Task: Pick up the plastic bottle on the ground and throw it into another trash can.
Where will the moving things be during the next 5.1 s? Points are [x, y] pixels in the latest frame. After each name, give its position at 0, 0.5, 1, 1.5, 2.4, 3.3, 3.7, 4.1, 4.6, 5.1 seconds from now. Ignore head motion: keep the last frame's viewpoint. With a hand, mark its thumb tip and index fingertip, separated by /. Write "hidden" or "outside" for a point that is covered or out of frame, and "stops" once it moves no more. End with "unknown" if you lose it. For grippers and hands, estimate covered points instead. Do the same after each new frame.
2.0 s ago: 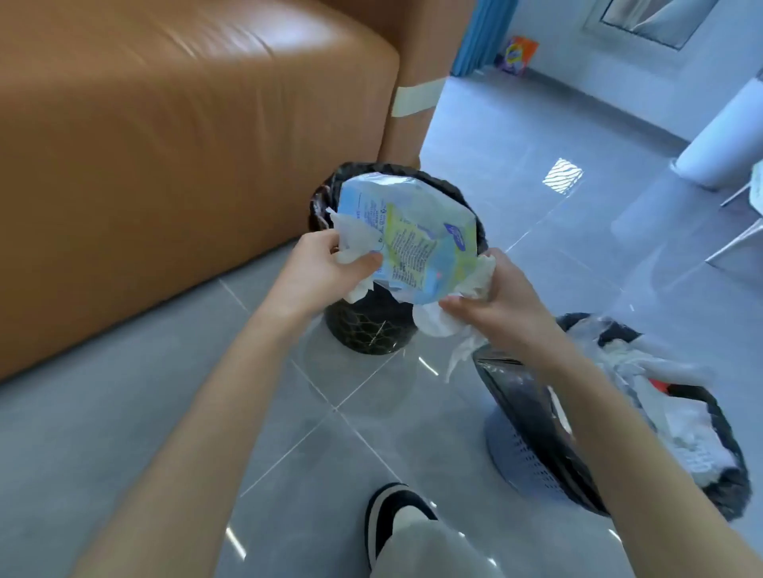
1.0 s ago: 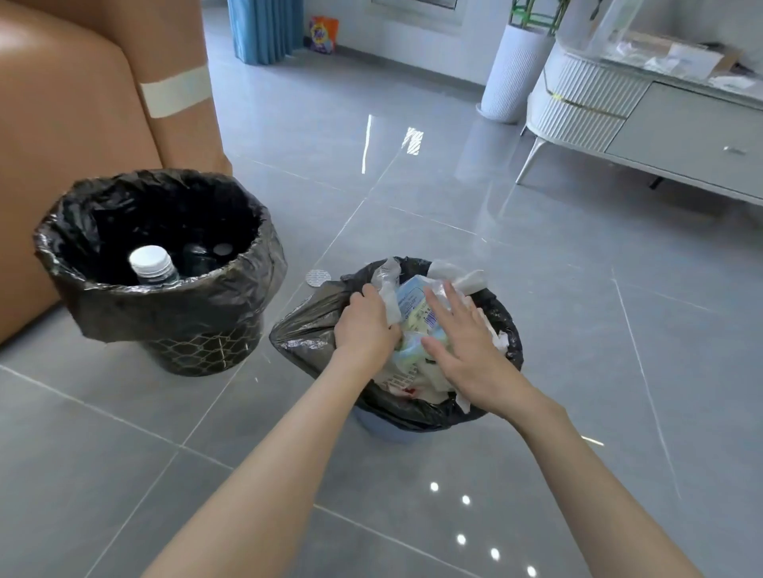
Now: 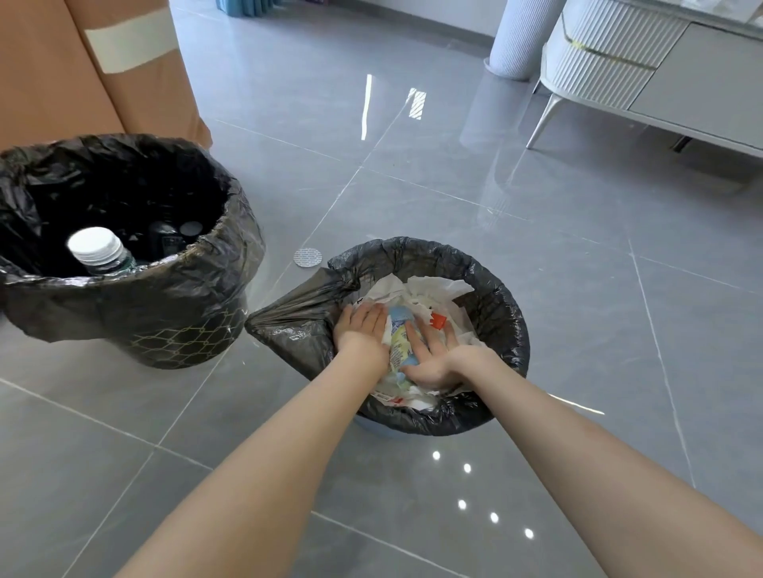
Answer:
blue-green plastic tissue package with crumpled tissues: [401, 340] [452, 329] [507, 286] [521, 269] stops
blue trash can with black liner: [411, 340] [461, 333] [504, 330] [518, 316] [518, 316] [518, 316] [518, 316] [518, 316] [494, 321] [399, 303]
black trash can with gold pattern and black liner: [125, 248] [125, 248] [125, 248] [125, 248] [25, 223] [70, 223] [142, 251] [154, 257] [161, 259] [157, 262]
round printed seal liner: [308, 256] [308, 256] [308, 256] [308, 256] [307, 256] [293, 299] [355, 243] [479, 294] hidden hidden
left hand: [386, 337]/[379, 301] [390, 309]/[384, 266] [433, 335]/[433, 309] [257, 257]/[258, 214] [113, 223]/[133, 196] [124, 250]/[163, 224] [190, 281]/[228, 261] [236, 284]/[252, 251] [211, 287]/[213, 232] outside
right hand: [403, 363]/[416, 337] [443, 353]/[461, 316] [521, 297]/[520, 274] [385, 264]/[371, 242] [302, 277]/[299, 250] [286, 293]/[280, 283] [342, 221]/[338, 209] [488, 292]/[482, 282] [423, 337]/[428, 335] [178, 320]/[192, 305]

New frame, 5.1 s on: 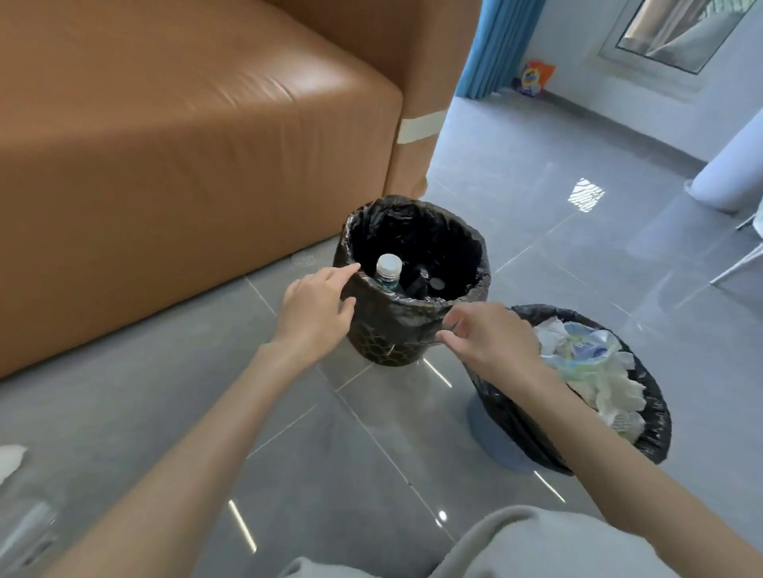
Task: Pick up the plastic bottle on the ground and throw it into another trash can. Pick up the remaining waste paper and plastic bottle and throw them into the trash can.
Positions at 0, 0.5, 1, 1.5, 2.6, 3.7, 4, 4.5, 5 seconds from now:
plastic tea bottle with green neck label: hidden outside outside outside outside [383, 226] [401, 231] [401, 231] hidden
clear plastic bottle with white label: hidden outside outside outside outside [432, 236] [420, 254] [439, 267] [439, 267]
left hand: [351, 292]/[356, 255] [5, 433]/outside outside outside outside [374, 206]/[370, 176] [352, 215]/[349, 188] [161, 225]/[161, 195] outside
right hand: [440, 324]/[444, 317] [90, 356]/[85, 352] outside outside [67, 261]/[99, 191] [417, 260]/[452, 232] [418, 288]/[440, 250] [277, 203]/[285, 165] outside

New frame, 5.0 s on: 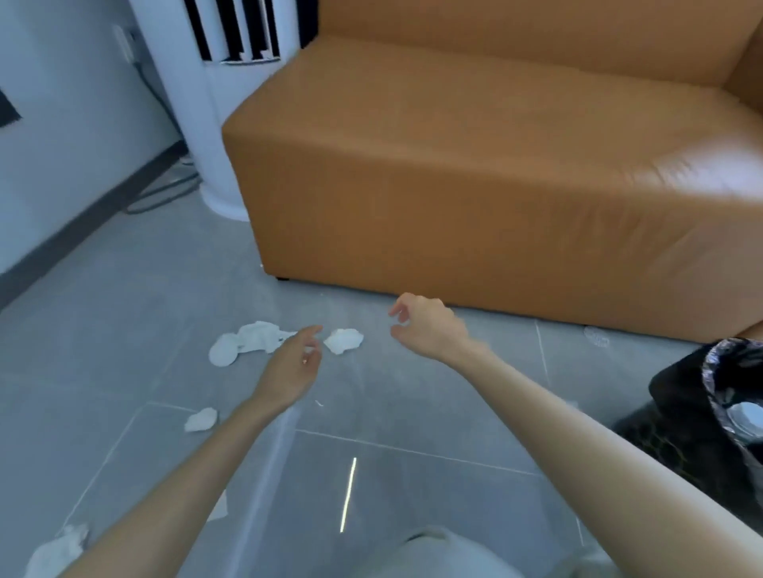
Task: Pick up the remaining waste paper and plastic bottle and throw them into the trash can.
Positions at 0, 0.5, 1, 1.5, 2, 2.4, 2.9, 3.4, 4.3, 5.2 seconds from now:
flat paper scrap with printed piece: [218, 507] [218, 507] [175, 508] hidden hidden hidden hidden hidden hidden hidden
large crumpled white tissue: [57, 554] [57, 554] [57, 554] [70, 553] [126, 526] [173, 452] [185, 446] [297, 345] outside outside
small white tissue wad: [200, 420] [200, 420] [200, 420] [200, 420] [193, 424] [258, 345] [285, 370] [353, 297] outside hidden
left hand: [316, 350]/[320, 330] [209, 505]/[181, 465] [177, 533]/[181, 503] [59, 547]/[64, 541] [112, 519]/[116, 523] [165, 444]/[160, 455] [175, 440]/[169, 453] [297, 335]/[290, 342] outside outside
right hand: [396, 325]/[391, 309] [275, 424]/[269, 415] [252, 456]/[245, 450] [220, 454]/[207, 440] [208, 445]/[182, 428] [261, 350]/[252, 345] [285, 370]/[280, 372] [360, 299]/[357, 307] outside outside

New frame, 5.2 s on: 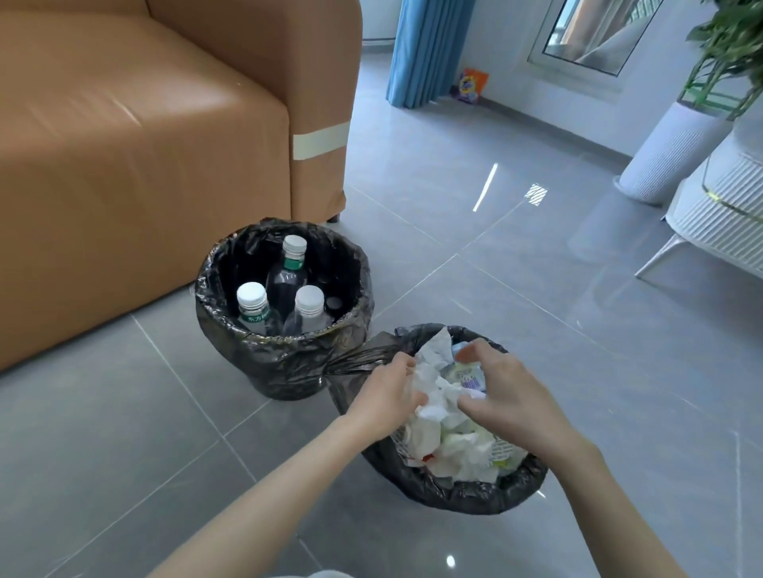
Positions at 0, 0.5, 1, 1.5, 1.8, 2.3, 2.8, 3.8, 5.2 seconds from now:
large crumpled white tissue: [427, 399] [396, 395] [396, 395] hidden hidden hidden hidden hidden hidden
long white tissue with round pad: outside outside outside outside outside outside outside outside [409, 379]
crumpled white tissue piece: outside outside outside outside outside outside outside outside [443, 388]
left hand: [427, 394]/[414, 363] [400, 376]/[397, 364] [368, 355]/[385, 339] [164, 340]/[186, 326] outside outside outside outside [399, 388]/[413, 385]
right hand: [462, 391]/[454, 358] [414, 413]/[406, 398] [418, 414]/[415, 412] [293, 342]/[275, 322] [75, 402]/[59, 387] outside outside outside [450, 394]/[443, 392]

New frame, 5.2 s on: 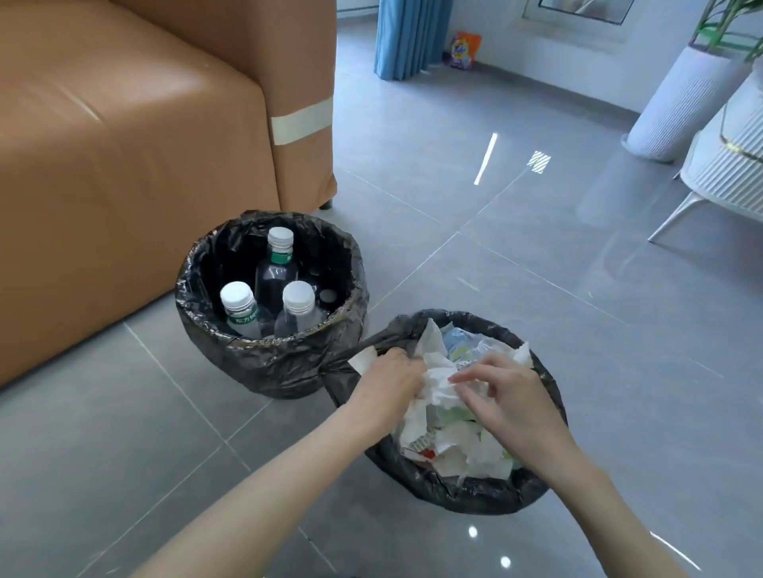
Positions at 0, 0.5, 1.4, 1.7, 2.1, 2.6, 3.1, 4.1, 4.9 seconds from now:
black trash can with gold pattern and black liner: [272, 304] [272, 304] [291, 301] [314, 293] [371, 278] [356, 303] stops
long white tissue with round pad: [411, 372] [409, 353] stops
crumpled white tissue piece: [447, 381] [435, 393] [455, 383] stops
round printed seal liner: [196, 289] [196, 289] [196, 289] [196, 289] [196, 289] [196, 289] [193, 287] [3, 503] outside
left hand: [402, 383]/[416, 378] [409, 356]/[421, 314] [152, 309]/[168, 294] [109, 297]/[124, 278] [78, 302]/[95, 283] outside outside/[10, 365] outside outside
right hand: [455, 388]/[447, 386] [432, 405]/[422, 406] [236, 343]/[232, 320] [236, 328]/[233, 327] [288, 293]/[278, 264] [146, 326]/[147, 309] [172, 313]/[177, 295] outside outside

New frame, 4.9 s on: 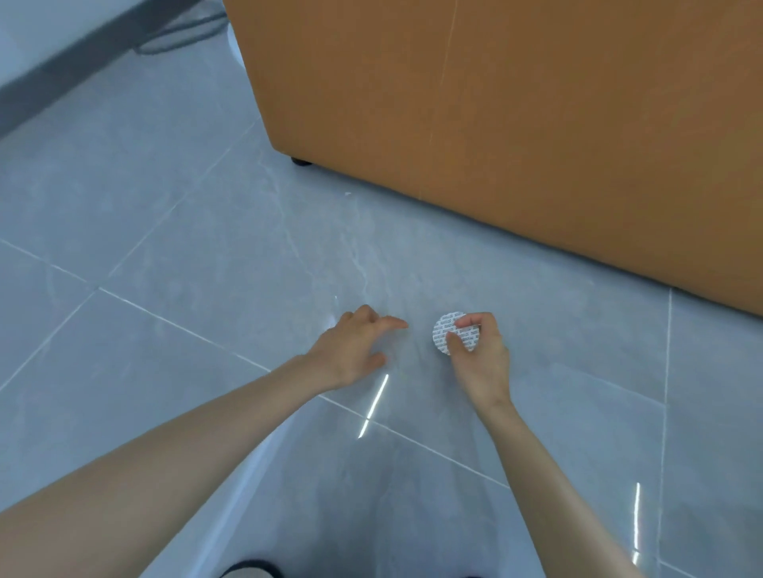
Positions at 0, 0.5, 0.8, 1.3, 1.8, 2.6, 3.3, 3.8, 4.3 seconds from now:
round printed seal liner: [454, 334] [454, 328] [490, 310] hidden hidden hidden hidden hidden hidden
thin clear plastic scrap: hidden [388, 342] [400, 302] hidden hidden hidden hidden hidden hidden
left hand: [385, 353]/[404, 321] [380, 336]/[384, 341] [395, 292]/[400, 297] unknown
right hand: [454, 334]/[459, 324] [458, 330]/[460, 318] [494, 309]/[493, 293] unknown

